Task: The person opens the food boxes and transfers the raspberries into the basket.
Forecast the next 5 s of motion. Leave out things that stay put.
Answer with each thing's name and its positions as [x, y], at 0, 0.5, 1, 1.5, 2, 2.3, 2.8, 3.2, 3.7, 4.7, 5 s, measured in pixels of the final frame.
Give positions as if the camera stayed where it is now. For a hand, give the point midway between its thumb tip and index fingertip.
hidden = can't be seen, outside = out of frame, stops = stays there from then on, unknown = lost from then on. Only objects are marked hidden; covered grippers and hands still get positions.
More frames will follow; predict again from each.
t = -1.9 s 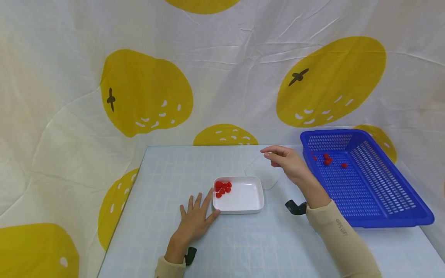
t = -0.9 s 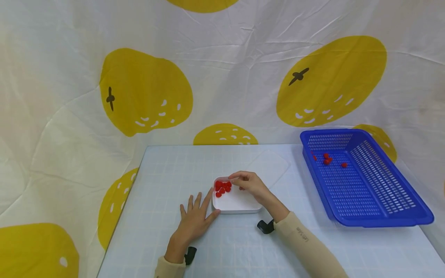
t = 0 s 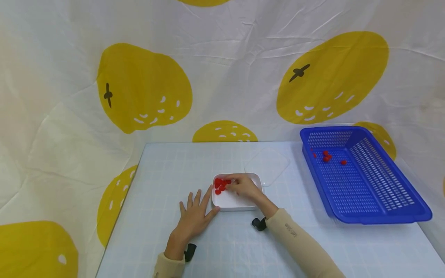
red raspberry: [227, 187] [227, 186] [226, 186] [228, 184] [237, 179] [242, 177] [252, 173] [262, 169] [277, 162] [317, 146] [324, 147]
right hand: [224, 184] [224, 187] [225, 186] [228, 184] [237, 180] [243, 178] [253, 175] [263, 169] [279, 162] [321, 147] [328, 148]

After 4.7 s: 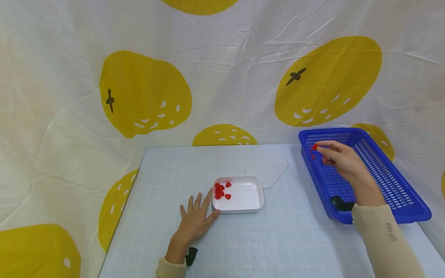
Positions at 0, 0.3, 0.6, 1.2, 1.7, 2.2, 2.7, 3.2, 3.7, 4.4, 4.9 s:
red raspberry: [315, 147] [322, 148] [324, 153] [324, 155] hidden hidden hidden hidden hidden hidden hidden
right hand: [319, 148] [326, 149] [327, 152] [326, 153] [326, 147] [306, 142] [279, 152] [252, 166] [235, 180] [227, 192] [227, 197]

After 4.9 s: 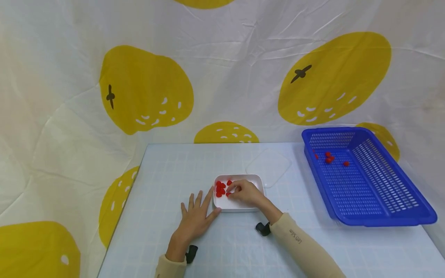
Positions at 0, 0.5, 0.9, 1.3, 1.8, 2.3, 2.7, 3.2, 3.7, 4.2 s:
red raspberry: [228, 194] [228, 193] [228, 192] [229, 189] [235, 184] [250, 176] [265, 169] [292, 154] [316, 151] [330, 151]
right hand: [228, 196] [228, 195] [228, 193] [228, 190] [235, 185] [249, 178] [266, 170] [295, 155] [320, 152] [329, 153]

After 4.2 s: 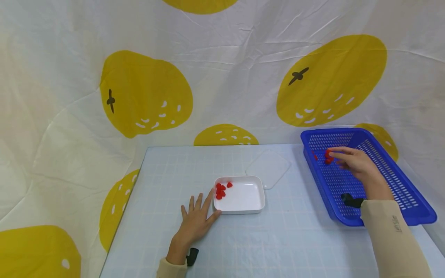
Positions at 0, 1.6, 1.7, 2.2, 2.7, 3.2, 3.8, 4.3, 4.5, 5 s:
right hand: [328, 153] [290, 152] [283, 154] [246, 169] [228, 182] [222, 190] [217, 198] [218, 199] [218, 198] [221, 193]

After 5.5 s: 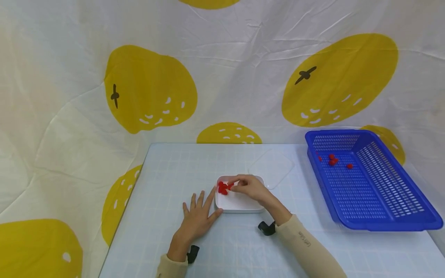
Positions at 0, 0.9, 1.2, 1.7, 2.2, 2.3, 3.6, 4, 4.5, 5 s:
red raspberry: [229, 187] [259, 169] [277, 161] [318, 152] [335, 151] [337, 151] hidden [329, 177] stops
right hand: [229, 187] [260, 169] [279, 161] [319, 151] [338, 150] [339, 151] [299, 154] [268, 165] [239, 178] [228, 185]

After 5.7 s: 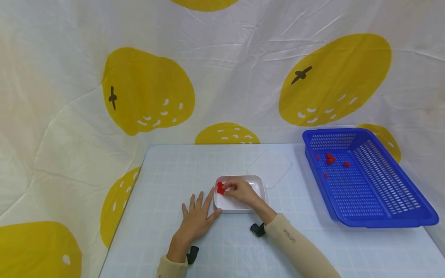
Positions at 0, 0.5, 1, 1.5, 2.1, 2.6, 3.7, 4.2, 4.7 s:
red raspberry: [223, 192] [223, 194] [224, 194] [225, 192] [231, 184] [243, 178] [299, 155] [329, 149] [333, 154]
right hand: [223, 193] [223, 197] [224, 196] [225, 193] [231, 185] [244, 179] [302, 156] [331, 150] [333, 154]

